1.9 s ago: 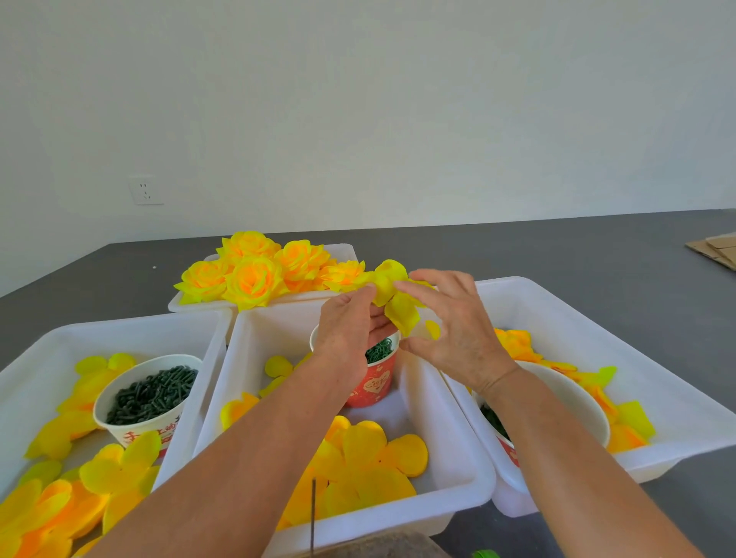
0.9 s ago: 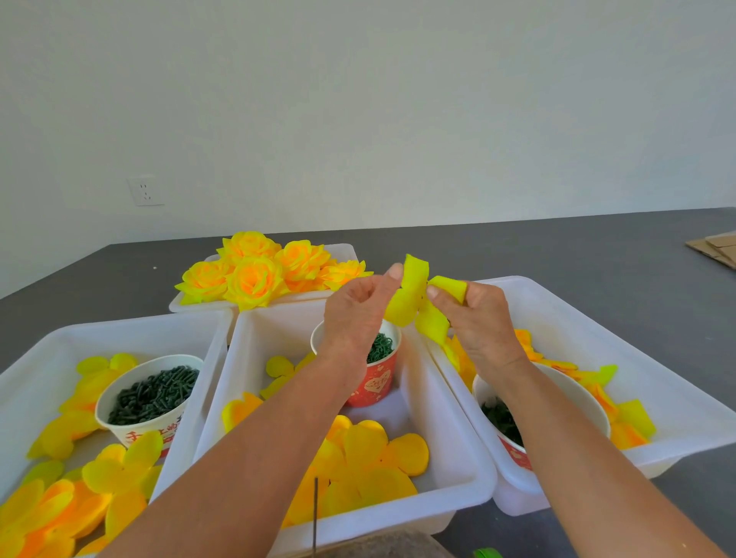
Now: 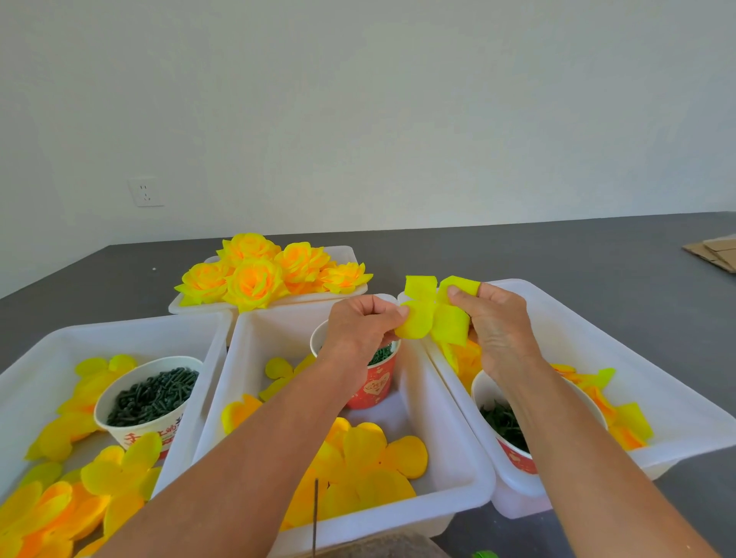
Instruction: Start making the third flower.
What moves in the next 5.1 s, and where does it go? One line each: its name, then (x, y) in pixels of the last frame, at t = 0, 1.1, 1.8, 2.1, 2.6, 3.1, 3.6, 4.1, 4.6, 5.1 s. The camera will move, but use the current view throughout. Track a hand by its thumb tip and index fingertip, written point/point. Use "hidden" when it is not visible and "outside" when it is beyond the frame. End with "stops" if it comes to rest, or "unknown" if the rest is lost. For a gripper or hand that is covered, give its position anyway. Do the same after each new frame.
small green plastic stem tube: hidden hidden hidden hidden hidden hidden (192, 344) (235, 381) (318, 452) (316, 459)
left hand: (407, 308)/(402, 316) (349, 257)/(361, 285) (150, 332)/(157, 348) (147, 387)/(156, 374) (166, 396)/(155, 385) (153, 378)/(157, 380) (180, 348)/(176, 325) (238, 351)/(246, 304) (333, 501)/(311, 500) (333, 500)/(320, 541)
right hand: (444, 288)/(446, 289) (474, 310)/(479, 318) (261, 335)/(264, 346) (249, 375)/(253, 390) (259, 379)/(269, 391) (261, 379)/(268, 393) (259, 317)/(246, 312) (255, 361)/(229, 355) (331, 458)/(318, 433) (323, 471)/(311, 430)

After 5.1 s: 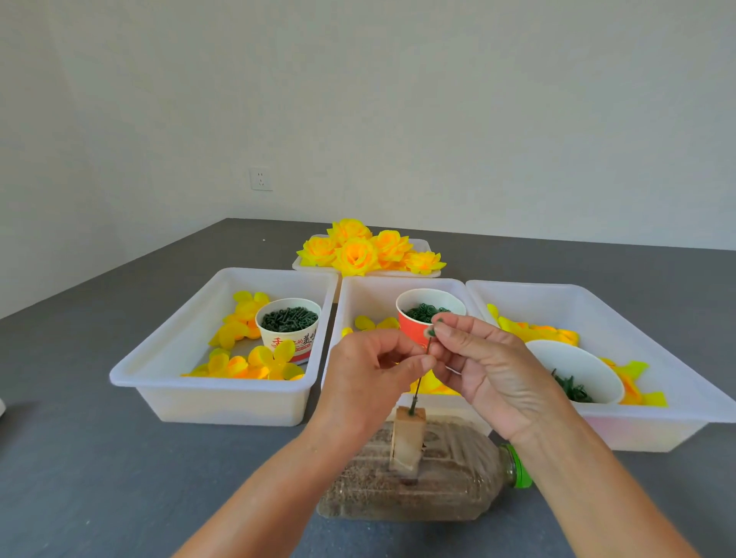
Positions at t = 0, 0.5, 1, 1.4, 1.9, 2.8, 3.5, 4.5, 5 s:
small green plastic stem tube: (430, 333) (433, 340) (430, 338) (436, 326) (433, 338) (430, 338) (419, 376) hidden hidden
left hand: (435, 357)/(432, 364) (440, 358)/(438, 367) (440, 356)/(438, 365) (438, 357)/(435, 367) (440, 357)/(436, 367) (436, 357)/(432, 367) (408, 363)/(417, 367) (324, 319)/(322, 324) (275, 362)/(260, 352)
right hand: (436, 335)/(426, 321) (432, 341)/(427, 333) (435, 337)/(427, 326) (426, 338)/(431, 327) (435, 339)/(430, 333) (429, 337)/(427, 327) (411, 385)/(414, 374) (404, 403)/(408, 396) (404, 404)/(411, 402)

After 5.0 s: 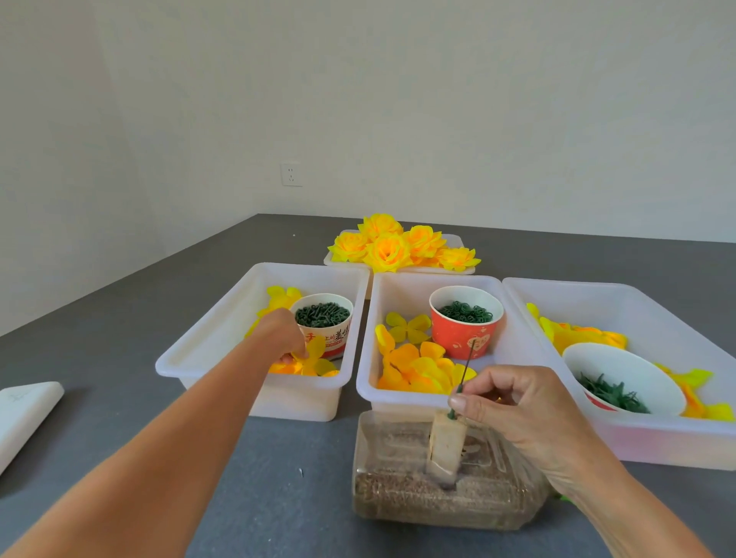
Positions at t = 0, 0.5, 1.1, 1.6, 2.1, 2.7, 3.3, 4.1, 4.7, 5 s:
yellow four-lobed fabric petal layer: (312, 358) (323, 315) (440, 272) (478, 271) (473, 280) (481, 305) (482, 325) (487, 331) (474, 375) (469, 391)
left hand: (308, 357)/(294, 347) (307, 312)/(311, 304) (415, 271)/(419, 260) (449, 274)/(451, 262) (451, 284)/(450, 274) (451, 304)/(457, 300) (457, 336)/(467, 317) (463, 339)/(470, 324) (453, 365)/(464, 350) (448, 383)/(462, 369)
right hand: (444, 406)/(452, 404) (445, 405)/(449, 401) (478, 296)/(464, 288) (469, 290)/(476, 280) (470, 291)/(481, 274) (476, 311)/(480, 294) (475, 336)/(475, 319) (487, 345)/(479, 324) (472, 375)/(464, 366) (469, 391)/(462, 377)

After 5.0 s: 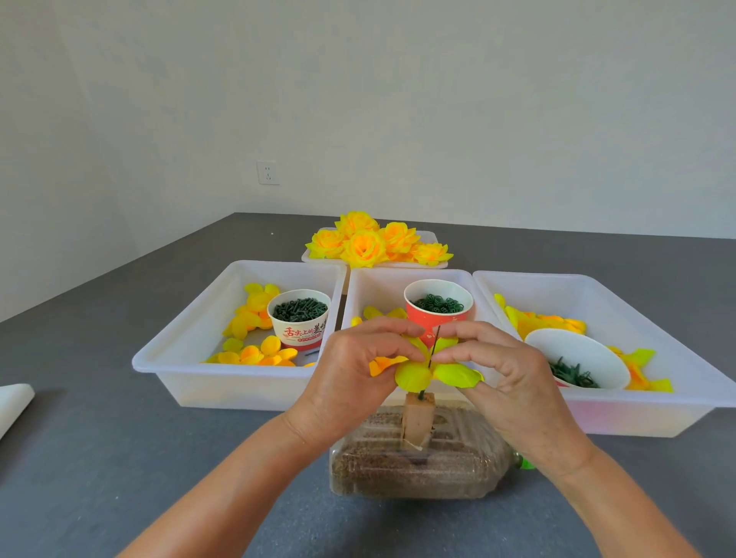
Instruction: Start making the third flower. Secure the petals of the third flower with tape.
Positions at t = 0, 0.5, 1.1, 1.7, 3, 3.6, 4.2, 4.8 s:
yellow four-lobed fabric petal layer: (429, 368) (426, 374) (430, 380) (427, 391) (428, 400) (428, 402) (421, 407) (421, 407)
left hand: (415, 366)/(427, 352) (407, 367)/(418, 359) (400, 367)/(419, 360) (400, 373)/(416, 382) (427, 385)/(425, 381) (430, 381)/(424, 384) (412, 295)/(419, 297) (408, 312)/(417, 315)
right hand: (434, 372)/(427, 359) (429, 372)/(427, 367) (436, 369)/(435, 365) (440, 386)/(431, 385) (420, 382)/(424, 377) (451, 326)/(447, 321) (442, 298)/(436, 295) (438, 304)/(436, 303)

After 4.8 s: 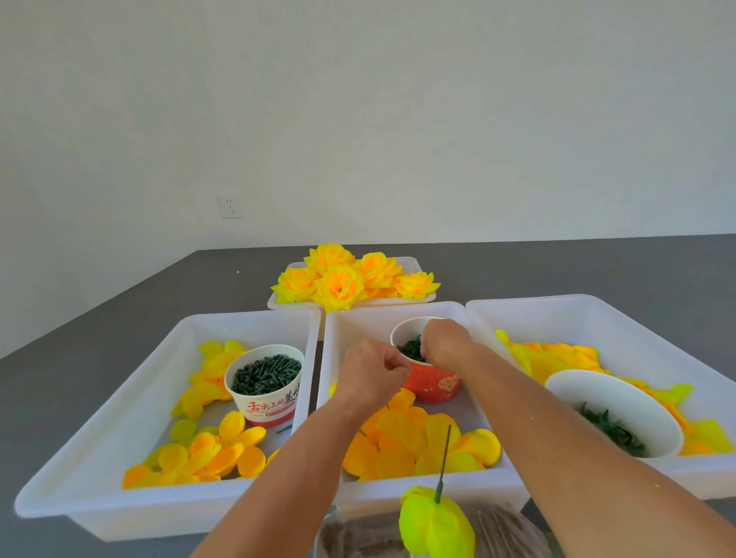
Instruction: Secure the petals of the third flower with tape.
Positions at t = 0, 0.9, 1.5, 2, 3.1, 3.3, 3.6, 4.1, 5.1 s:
round green plastic calyx cap: hidden hidden hidden (429, 339) (456, 347) (478, 358) (468, 400) (446, 421) (445, 445)
left hand: (399, 367)/(410, 370) (397, 361)/(408, 363) (408, 359)/(419, 353) (411, 353)/(409, 346) (442, 348)/(456, 345) (429, 368)/(436, 364) (468, 465)/(460, 433) (464, 461)/(457, 453) (459, 474)/(456, 467)
right hand: (431, 346)/(429, 344) (429, 348)/(425, 338) (424, 352)/(413, 354) (418, 332)/(420, 332) (457, 364)/(447, 334) (478, 375)/(468, 352) (485, 432)/(457, 387) (450, 454)/(440, 411) (437, 473)/(437, 439)

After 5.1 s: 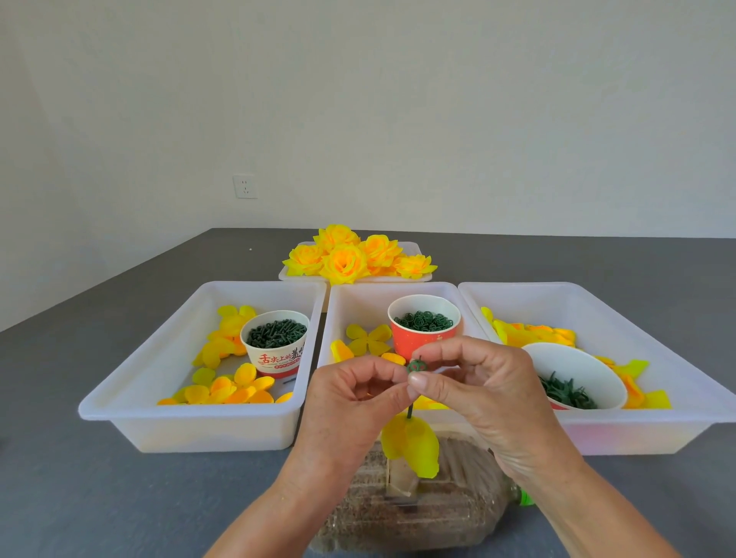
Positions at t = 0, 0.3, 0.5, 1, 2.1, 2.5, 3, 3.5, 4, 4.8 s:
round green plastic calyx cap: (416, 367) (414, 378) (413, 392) (408, 414) (412, 413) (408, 412) (405, 410) (403, 414) (406, 416) (404, 421)
left hand: (425, 389)/(424, 386) (409, 381)/(412, 381) (401, 384)/(407, 382) (408, 402)/(413, 396) (408, 406)/(408, 405) (399, 397)/(398, 408) (407, 394)/(402, 406) (401, 409)/(394, 410) (398, 417)/(397, 422) (391, 382)/(391, 386)
right hand: (408, 385)/(411, 364) (414, 399)/(409, 369) (412, 416)/(405, 386) (412, 415)/(404, 402) (403, 416)/(409, 408) (404, 408)/(406, 403) (401, 416)/(404, 409) (405, 417)/(401, 405) (402, 429)/(398, 417) (397, 428)/(397, 418)

